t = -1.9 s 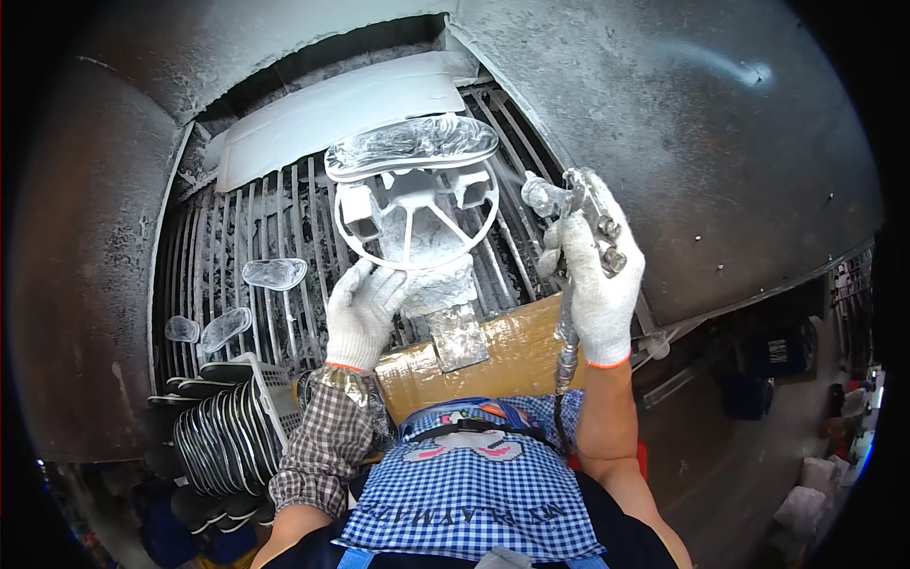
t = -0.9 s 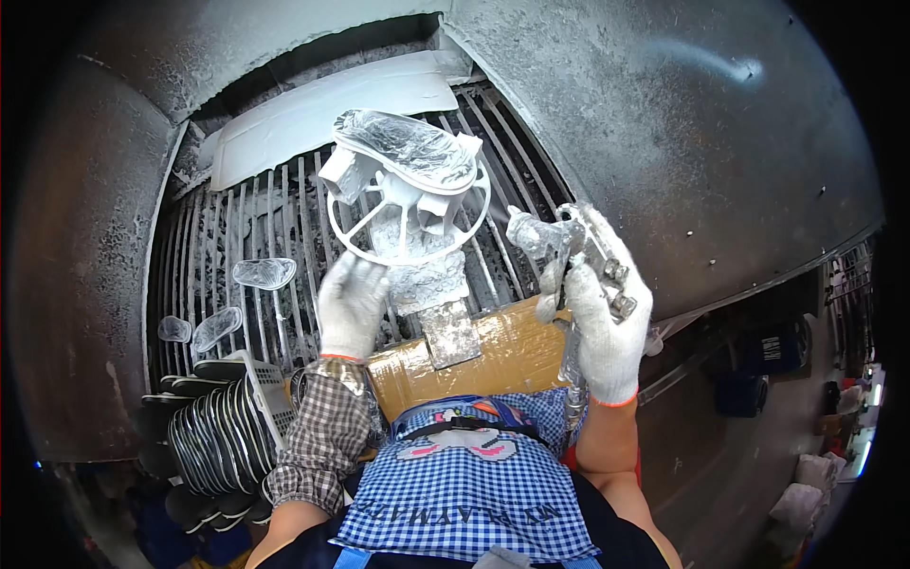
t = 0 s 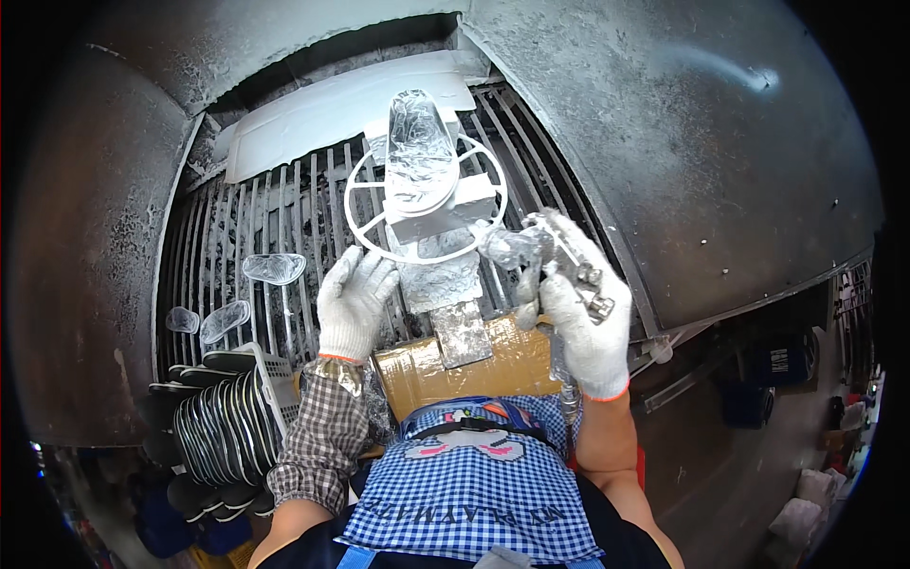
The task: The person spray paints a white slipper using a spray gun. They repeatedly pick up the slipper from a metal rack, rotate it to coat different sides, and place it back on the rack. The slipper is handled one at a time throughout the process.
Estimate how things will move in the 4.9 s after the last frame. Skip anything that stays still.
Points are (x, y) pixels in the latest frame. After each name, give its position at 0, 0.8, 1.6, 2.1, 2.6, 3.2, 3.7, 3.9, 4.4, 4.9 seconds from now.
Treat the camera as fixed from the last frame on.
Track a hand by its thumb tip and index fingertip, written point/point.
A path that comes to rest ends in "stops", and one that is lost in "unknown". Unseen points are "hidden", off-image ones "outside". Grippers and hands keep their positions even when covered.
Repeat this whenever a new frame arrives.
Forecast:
metal spray gun: (549, 259) (530, 210) (552, 219) (574, 265) (557, 323) (561, 329) stops
plastic-wrapped slipper sole: (421, 149) (410, 147) (413, 141) (412, 141) (402, 144) (263, 226) (341, 301) (326, 282) stops
left hand: (343, 262)/(366, 245) (349, 269)/(366, 260) (365, 266)/(389, 248) (392, 247)/(401, 230) (441, 169)/(430, 156) (265, 236)/(268, 224) (338, 301)/(343, 296) (324, 289)/(340, 291) (355, 337)/(349, 326) (388, 369)/(391, 353)
right hand: (542, 278)/(549, 218) (518, 220)/(525, 176) (542, 228)/(558, 182) (558, 266)/(569, 237) (538, 328)/(552, 312) (547, 327)/(548, 326) (550, 327)/(550, 328) (549, 330)/(552, 326) (547, 326)/(547, 327) (541, 334)/(548, 325)

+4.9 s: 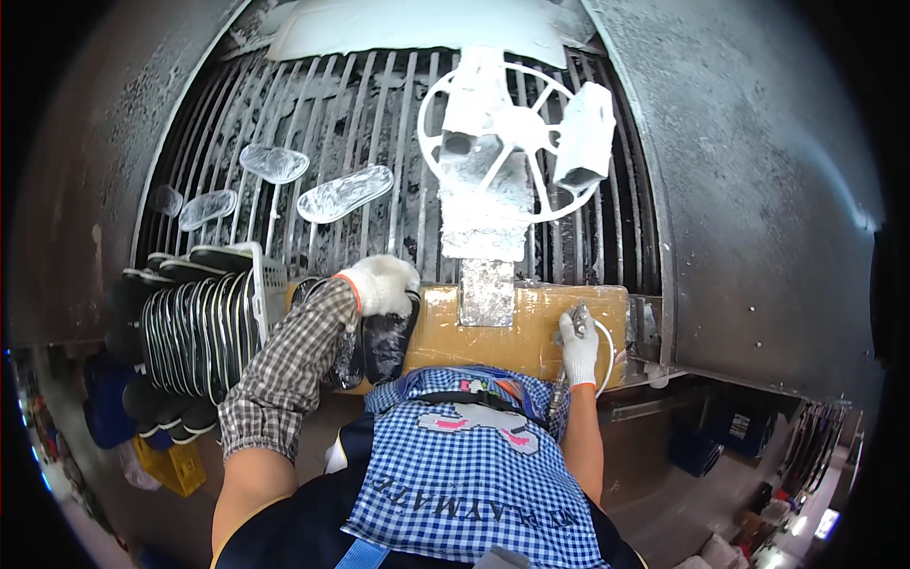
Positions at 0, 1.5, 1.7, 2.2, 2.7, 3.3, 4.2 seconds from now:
metal spray gun: (579, 319) (573, 316) (572, 314) (573, 314) (623, 289) (618, 249) (655, 223)
plastic-wrapped slipper sole: (388, 334) (533, 81) (529, 80) (523, 79) (524, 79) (516, 80) (513, 81)
left hand: (404, 309)/(410, 291) (456, 34)/(452, 23) (451, 40)/(453, 30) (398, 128)/(384, 113) (461, 193)/(478, 183) (520, 221)/(527, 206) (506, 212)/(520, 202)
right hand: (563, 317)/(570, 309) (559, 313)/(565, 308) (558, 313)/(566, 307) (560, 312)/(580, 302) (608, 294)/(625, 261) (614, 285)/(618, 189) (636, 237)/(661, 191)

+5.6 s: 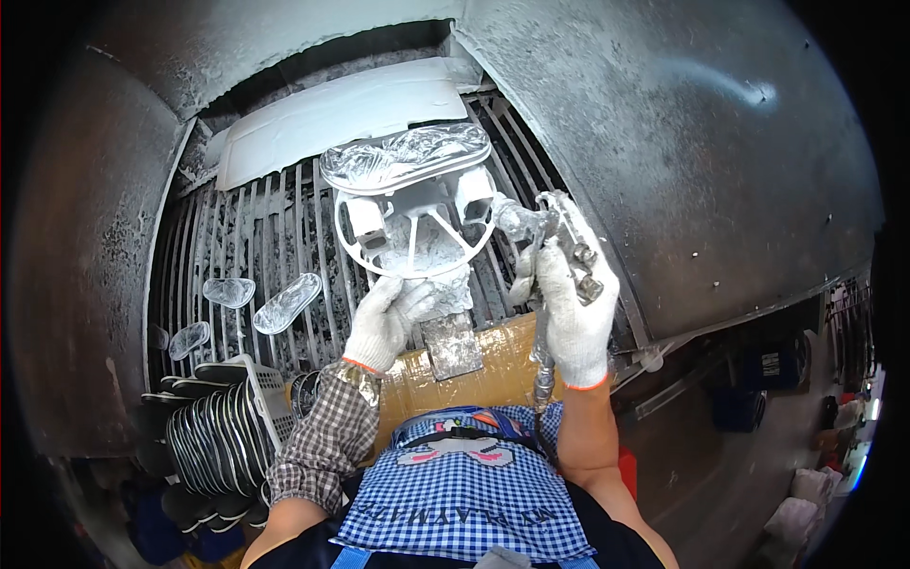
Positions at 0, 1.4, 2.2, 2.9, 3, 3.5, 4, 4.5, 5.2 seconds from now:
metal spray gun: (555, 239) (576, 267) (524, 250) (518, 237) (528, 229) (562, 215) (500, 236) (559, 225) (567, 251)
plastic-wrapped slipper sole: (405, 156) (415, 155) (413, 157) (415, 159) (417, 159) (422, 156) stops
left hand: (391, 278)/(409, 267) (374, 273)/(396, 260) (322, 252)/(341, 244) (361, 270)/(378, 264) (374, 277)/(393, 270) (369, 273)/(391, 258) (360, 270)/(384, 254) (341, 266)/(365, 252) (389, 275)/(408, 265)
right hand: (539, 251)/(553, 203) (578, 280)/(581, 233) (512, 264)/(520, 211) (506, 254)/(517, 204) (514, 241)/(525, 197) (543, 225)/(560, 184) (489, 254)/(498, 205) (548, 237)/(560, 196) (566, 263)/(573, 218)

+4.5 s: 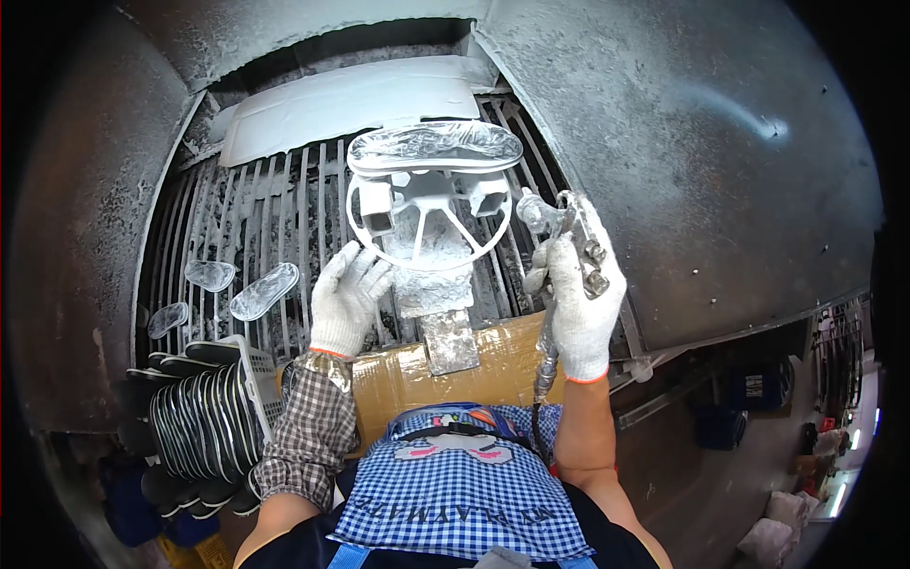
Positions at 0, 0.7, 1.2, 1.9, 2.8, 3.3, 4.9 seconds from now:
metal spray gun: (566, 235) (572, 263) (578, 277) (562, 273) (576, 263) (556, 326) (557, 331)
plastic-wrapped slipper sole: (434, 148) (432, 151) (433, 153) (434, 152) (420, 148) (424, 146) (281, 196)
left hand: (336, 256)/(361, 243) (384, 269)/(404, 260) (371, 263)/(395, 252) (339, 256)/(360, 246) (383, 273)/(403, 258) (373, 259)/(393, 243) (264, 219)/(273, 202)
right hand: (554, 246)/(569, 205) (570, 276)/(581, 229) (578, 296)/(584, 245) (555, 292)/(560, 240) (564, 264)/(577, 237) (541, 323)/(545, 317) (545, 328)/(542, 332)

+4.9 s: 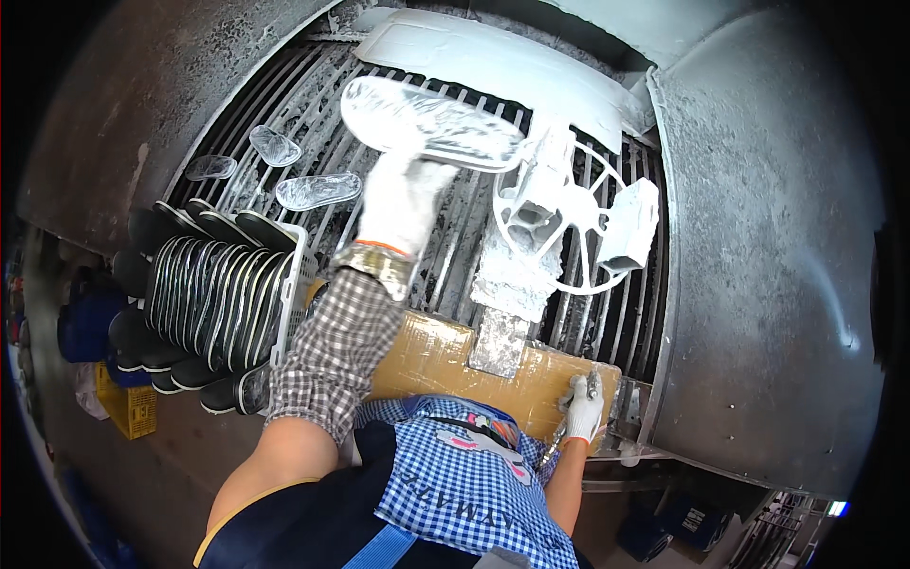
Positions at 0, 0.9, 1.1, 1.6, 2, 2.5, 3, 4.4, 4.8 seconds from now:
plastic-wrapped slipper sole: (432, 124) (406, 161) (418, 172) stops
plastic-wrapped slipper sole: hidden hidden hidden (355, 347) (387, 347) (621, 195) (603, 164) (598, 165) (596, 164)
left hand: (413, 138)/(426, 126) (410, 184)/(418, 194) (432, 213)/(434, 216) (372, 305)/(373, 288) (407, 320)/(407, 307) (558, 128)/(565, 108) (550, 109)/(553, 95) (542, 112)/(540, 98) (538, 102)/(529, 88)
right hand: (582, 377)/(577, 378) (582, 379)/(585, 375) (586, 387)/(596, 380) (578, 378)/(588, 371) stops

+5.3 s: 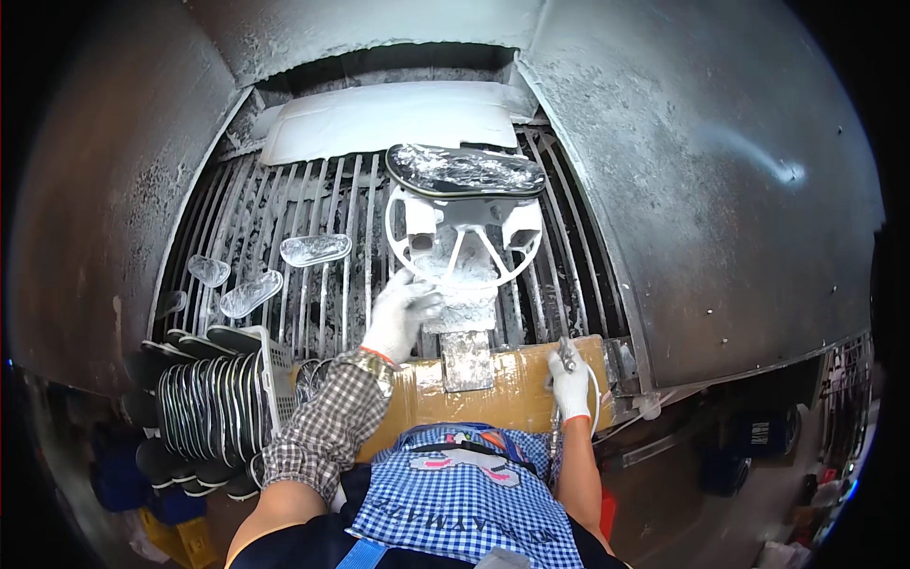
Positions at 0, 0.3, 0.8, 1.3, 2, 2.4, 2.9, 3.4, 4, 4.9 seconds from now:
metal spray gun: (566, 356) (554, 313) (506, 277) (539, 265) (558, 268) (590, 256) (590, 263) (621, 275) (616, 302) (566, 286)
left hand: (422, 284)/(426, 264) (436, 280)/(448, 270) (468, 279)/(478, 266) (462, 281)/(473, 270) (462, 280)/(476, 273) (453, 279)/(469, 271) (438, 280)/(452, 274) (387, 263)/(417, 268) (377, 263)/(409, 267) (361, 262)/(402, 261)
right hand: (552, 354)/(562, 339) (541, 328)/(550, 289) (494, 310)/(509, 241) (531, 284)/(540, 240) (550, 287)/(560, 245) (584, 263)/(591, 231) (583, 275)/(592, 238) (614, 279)/(624, 246) (617, 310)/(622, 273) (560, 300)/(566, 256)

